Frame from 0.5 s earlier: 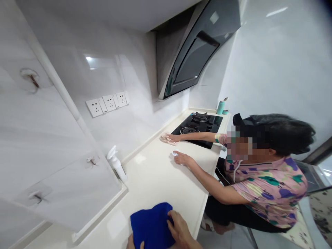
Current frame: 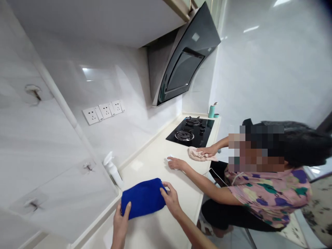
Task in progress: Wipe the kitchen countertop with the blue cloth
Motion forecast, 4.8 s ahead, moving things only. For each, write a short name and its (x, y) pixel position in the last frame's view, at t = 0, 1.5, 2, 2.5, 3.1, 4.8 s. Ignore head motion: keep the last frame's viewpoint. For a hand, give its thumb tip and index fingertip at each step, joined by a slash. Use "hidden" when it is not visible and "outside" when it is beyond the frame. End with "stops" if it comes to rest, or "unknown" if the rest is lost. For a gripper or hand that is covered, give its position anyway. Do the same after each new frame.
blue cloth: (143, 198) (148, 168) (137, 173) (145, 189) (163, 239) (145, 230)
right hand: (161, 188)/(161, 186) (138, 169)/(139, 163) (125, 176)/(123, 173) (134, 193)/(132, 186) outside/(143, 248) (161, 232)/(157, 218)

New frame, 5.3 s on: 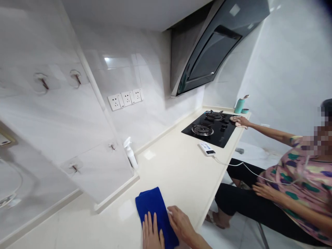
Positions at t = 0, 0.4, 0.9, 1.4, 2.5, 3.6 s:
blue cloth: (155, 217) (147, 224) (148, 225) (144, 197) outside outside
right hand: (170, 215)/(166, 213) (158, 222)/(151, 209) (179, 216)/(173, 204) (180, 218)/(175, 205) (181, 219)/(176, 205) (183, 220)/(180, 208)

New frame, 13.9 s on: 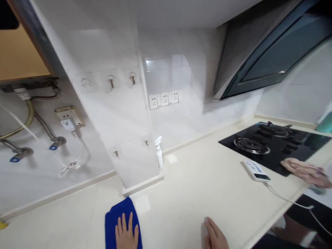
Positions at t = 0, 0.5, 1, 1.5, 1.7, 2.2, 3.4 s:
blue cloth: (122, 225) (171, 224) (177, 199) (142, 211) (123, 225) (116, 236) outside
left hand: (134, 227)/(131, 214) (183, 238)/(179, 218) (188, 204)/(191, 193) (152, 208)/(153, 198) (133, 216)/(133, 205) (127, 225)/(122, 215) outside/(185, 237)

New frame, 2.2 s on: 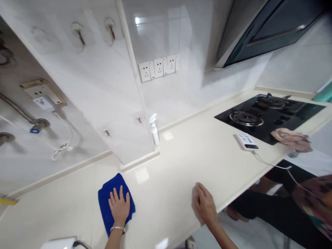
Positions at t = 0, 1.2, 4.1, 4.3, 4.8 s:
blue cloth: (116, 203) (163, 210) (113, 201) (117, 207) (143, 225)
left hand: (126, 194)/(120, 187) (174, 213)/(176, 198) (124, 192)/(120, 184) (128, 199)/(124, 189) (155, 217)/(149, 203)
right hand: (197, 197)/(195, 187) (198, 196)/(195, 186) (195, 200)/(192, 188) (200, 195)/(195, 185) (206, 189)/(202, 179)

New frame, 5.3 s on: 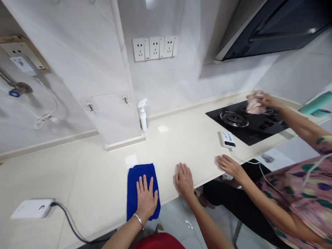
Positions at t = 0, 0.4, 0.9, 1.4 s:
blue cloth: (143, 192) (155, 188) (119, 198) (95, 181)
left hand: (154, 191)/(152, 177) (169, 191)/(166, 175) (130, 198)/(132, 185) (104, 174)/(103, 167)

